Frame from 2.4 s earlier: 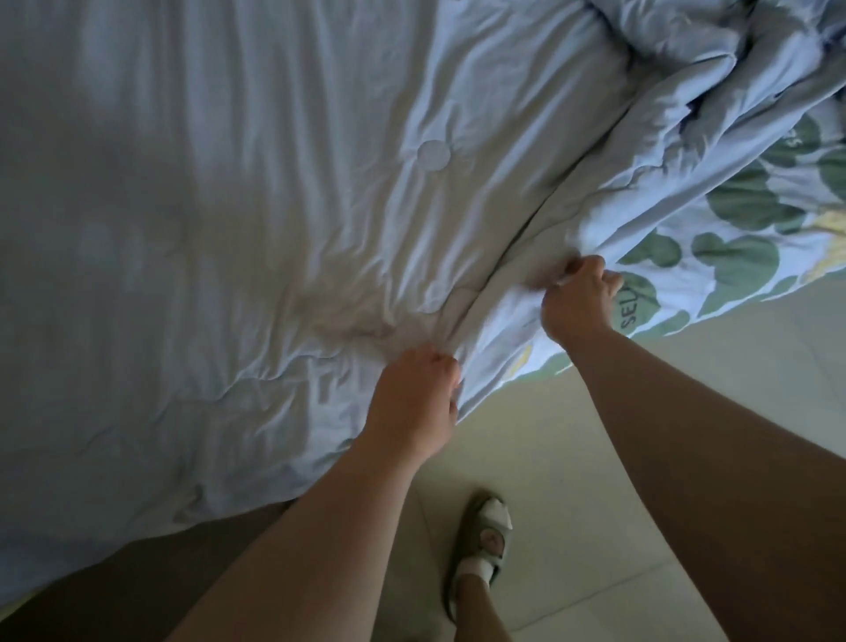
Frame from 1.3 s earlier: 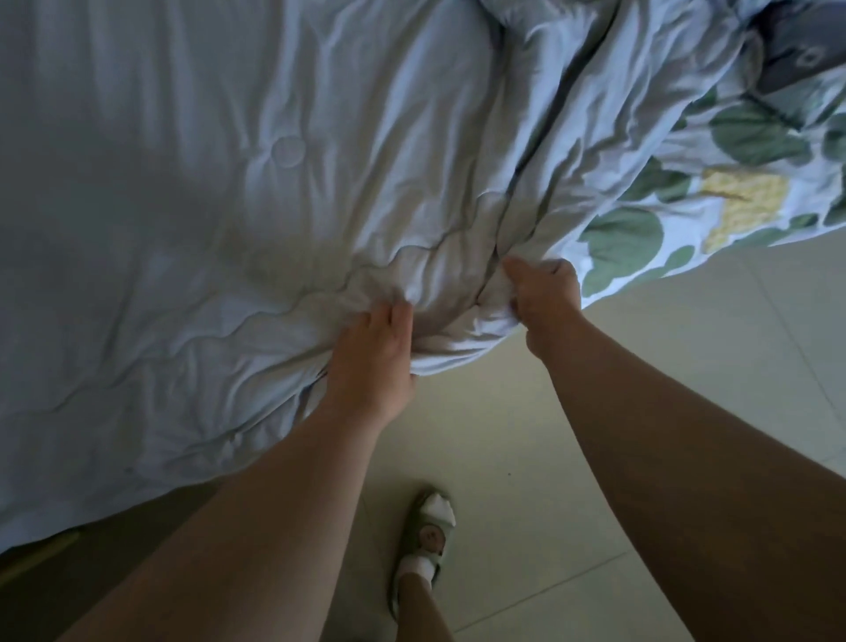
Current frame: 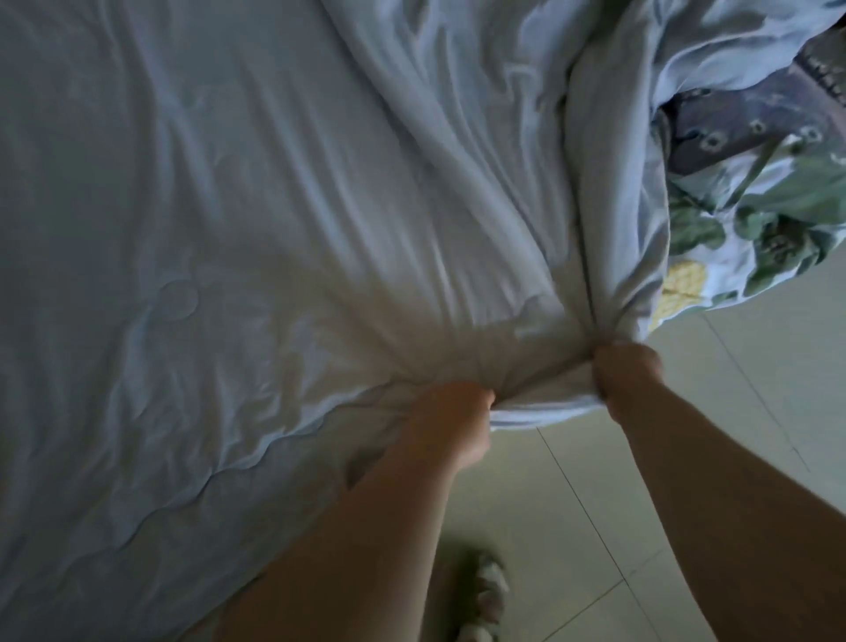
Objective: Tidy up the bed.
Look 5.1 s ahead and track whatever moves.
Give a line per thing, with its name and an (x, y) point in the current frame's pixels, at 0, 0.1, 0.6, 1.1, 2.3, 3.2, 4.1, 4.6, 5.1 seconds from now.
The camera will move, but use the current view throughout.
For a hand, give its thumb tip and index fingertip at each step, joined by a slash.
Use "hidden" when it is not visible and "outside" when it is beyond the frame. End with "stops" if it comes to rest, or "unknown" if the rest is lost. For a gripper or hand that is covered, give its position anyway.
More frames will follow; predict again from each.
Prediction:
light grey quilt: (317, 225) (316, 223) (330, 241) (365, 215) (350, 107) (383, 84) (355, 57) (396, 54) (396, 54)
white sheet with green mouse pattern: (747, 232) (747, 232) (747, 232) (747, 232) (747, 232) (747, 232) (682, 242) (666, 193) (703, 182)
purple floral mattress pad: (753, 119) (753, 119) (753, 119) (753, 119) (753, 119) (753, 119) (735, 43) (787, 29) outside
left hand: (478, 414)/(481, 405) (478, 417)/(484, 410) (566, 369)/(547, 326) (628, 379)/(576, 340) (564, 119)/(534, 128) (713, 65)/(640, 70) (634, 87)/(564, 64) (732, 137)/(655, 157) (780, 147)/(740, 154)
right hand: (598, 337)/(599, 337) (587, 350)/(585, 358) (575, 229)/(565, 240) (654, 261)/(678, 254) outside (700, 67)/(687, 55) (678, 111)/(658, 86) (823, 84)/(798, 84) (801, 87)/(799, 32)

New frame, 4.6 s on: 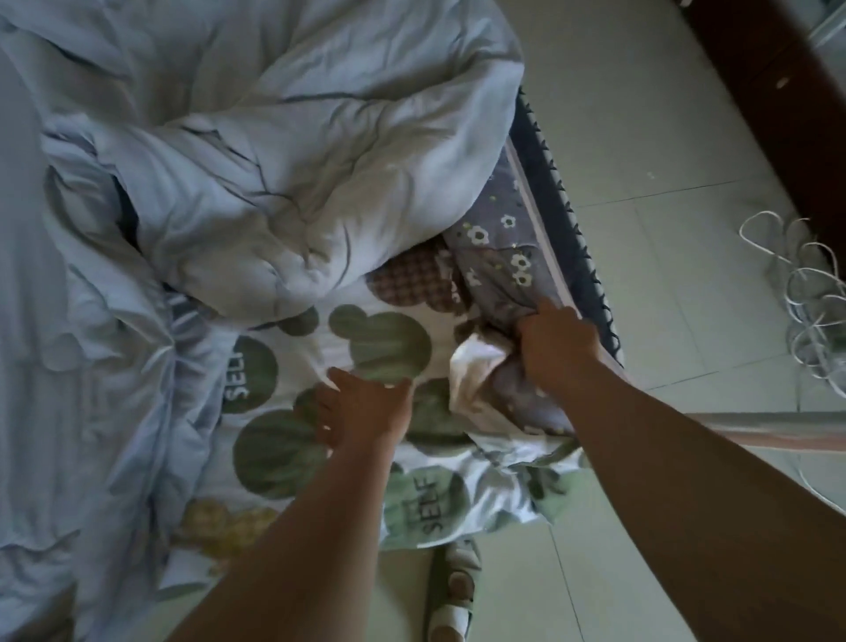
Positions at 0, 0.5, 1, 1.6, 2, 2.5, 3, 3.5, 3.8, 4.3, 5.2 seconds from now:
light grey quilt: (185, 172) (185, 172) (185, 172) (185, 172) (185, 172) (185, 172) (185, 172) (185, 172) (185, 172) (98, 267) (237, 337)
white sheet with green mouse pattern: (330, 410) (350, 416) (433, 378) (481, 377) (481, 352) (490, 366) (450, 381) (587, 358) stops
purple floral mattress pad: (509, 265) (531, 229) (583, 243) (600, 250) (571, 180) (591, 198) stops
left hand: (405, 372)/(323, 368) (466, 395)/(447, 382) (450, 372)/(434, 353) (454, 323)/(454, 265) (448, 313)/(454, 254) (458, 326)/(464, 274) (514, 473)/(484, 391) (414, 440)/(401, 398) (202, 428)/(122, 381) (186, 432)/(198, 397) (356, 584)/(365, 536)
right hand: (531, 337)/(524, 324) (476, 342)/(498, 278) (618, 327)/(617, 296) (503, 250)/(488, 214) (590, 238)/(589, 205) (610, 343)/(617, 299) (640, 423)/(644, 379) (484, 422)/(478, 377) (353, 362)/(317, 311) (286, 308)/(270, 286) (433, 409)/(380, 376)

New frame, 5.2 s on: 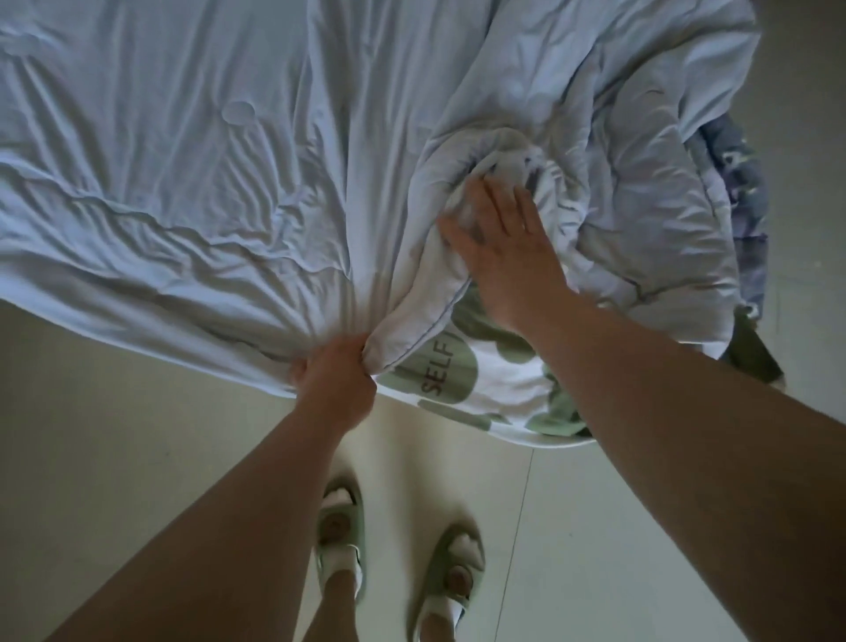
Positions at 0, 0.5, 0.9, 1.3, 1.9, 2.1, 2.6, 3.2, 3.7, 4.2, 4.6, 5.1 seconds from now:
light grey quilt: (357, 159) (361, 191) (405, 208) (401, 204) (321, 115) outside stops
left hand: (349, 374)/(373, 351) (353, 428)/(373, 394) (580, 403)/(522, 330) (538, 371)/(545, 356) (410, 418)/(387, 396) (442, 417)/(415, 382) outside/(731, 377) unknown
right hand: (484, 267)/(455, 217) (484, 409)/(496, 401) (621, 293)/(670, 232) (620, 335)/(658, 306) (490, 317)/(487, 270) (623, 339)/(610, 294) outside unknown

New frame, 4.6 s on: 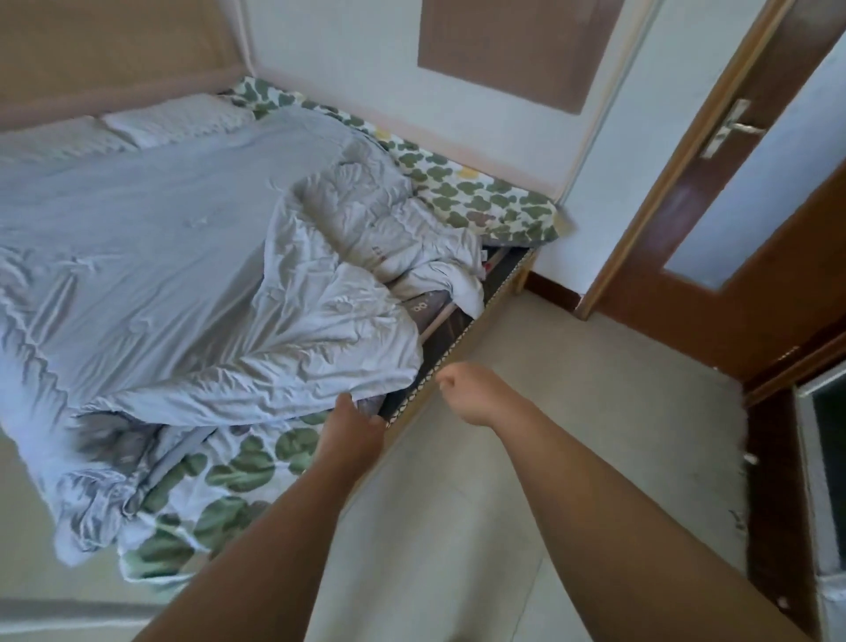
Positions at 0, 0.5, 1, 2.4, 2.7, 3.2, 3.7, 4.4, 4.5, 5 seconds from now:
white sheet with green mouse pattern: (225, 490) (225, 490) (225, 490) (288, 434) (304, 433) (313, 433) (313, 427) (305, 440) (300, 442) (305, 431)
purple floral mattress pad: (423, 311) (423, 311) (423, 311) (397, 328) (409, 324) (425, 333) (413, 354) (413, 354) (413, 354) (430, 358)
left hand: (372, 416)/(355, 401) (348, 376)/(330, 369) (321, 357)/(309, 340) (362, 402)/(334, 419) (369, 430)/(360, 447) (374, 477)/(367, 474) (246, 587)/(209, 584) (296, 556)/(264, 567) (317, 523)/(294, 527) (422, 406)/(399, 404)
right hand: (450, 378)/(443, 382) (419, 335)/(421, 343) (388, 330)/(403, 308) (364, 366)/(351, 358) (378, 380)/(389, 377) (406, 416)/(404, 412) (356, 503)/(314, 488) (375, 462)/(361, 452) (387, 440)/(377, 428) (435, 342)/(423, 343)

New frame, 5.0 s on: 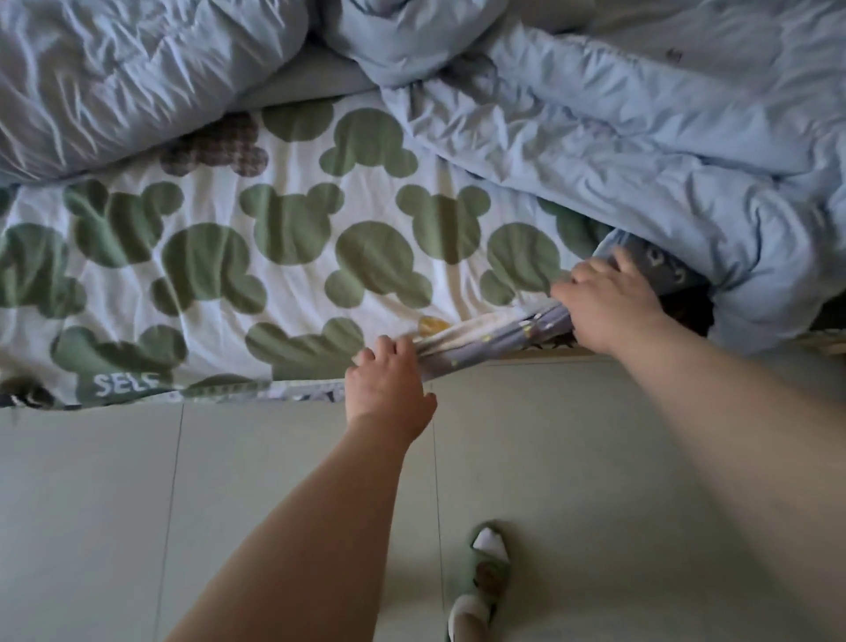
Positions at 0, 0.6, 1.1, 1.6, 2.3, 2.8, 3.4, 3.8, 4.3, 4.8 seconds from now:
light grey quilt: (502, 79) (502, 79) (502, 79) (502, 79) outside (509, 48) stops
white sheet with green mouse pattern: (304, 252) (317, 262) (348, 280) (348, 280) (348, 280) (574, 259) (671, 262) (714, 247) (770, 228) outside
purple floral mattress pad: (535, 328) (638, 342) (564, 385) (564, 385) (564, 385) (689, 368) hidden hidden hidden hidden
left hand: (431, 387)/(403, 346) (447, 411)/(444, 388) (505, 312)/(497, 293) (645, 290)/(672, 231) (703, 188)/(705, 180) (773, 367)/(703, 275) (708, 385)/(709, 369) (708, 337)/(704, 302) (817, 316)/(803, 284) outside/(816, 284)
right hand: (578, 311)/(557, 291) (606, 394)/(583, 374) (635, 300)/(633, 264) (736, 283)/(840, 274) outside (788, 321)/(747, 249) (835, 376)/(810, 356) (798, 338)/(794, 307) outside outside

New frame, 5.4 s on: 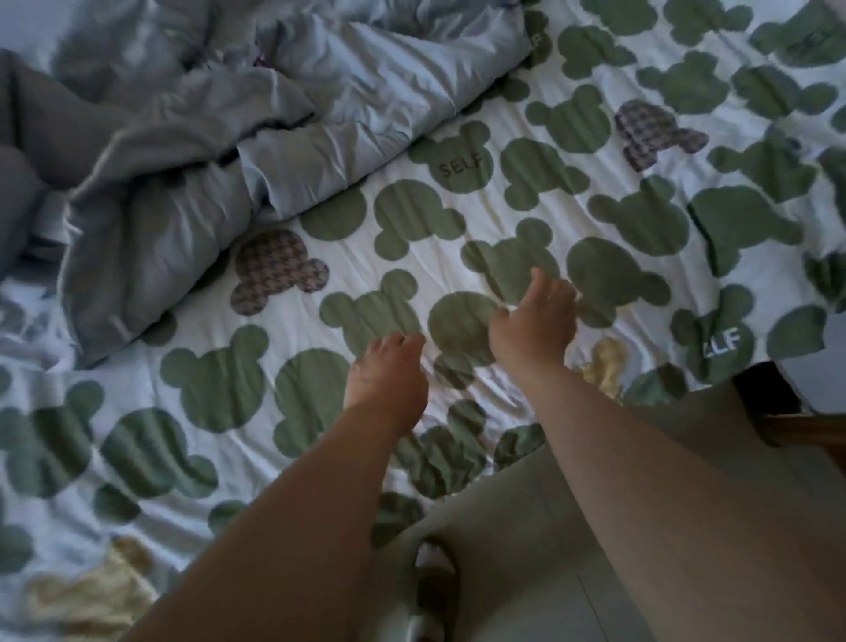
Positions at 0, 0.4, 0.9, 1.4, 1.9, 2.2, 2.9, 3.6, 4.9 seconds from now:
light grey quilt: (185, 132) (185, 132) (185, 132) outside (156, 187) (216, 244) (209, 278) (189, 314) outside
left hand: (415, 365)/(422, 331) (137, 324)/(105, 285) outside outside (214, 362)/(141, 278) (254, 428)/(220, 348) (310, 477)/(320, 445) (93, 550)/(86, 500) outside
right hand: (507, 307)/(541, 268) (274, 287)/(280, 234) (96, 295)/(91, 279) (238, 271)/(251, 272) (571, 306)/(571, 310) (570, 367)/(555, 320) (469, 407)/(465, 406) (344, 450)/(358, 451) outside

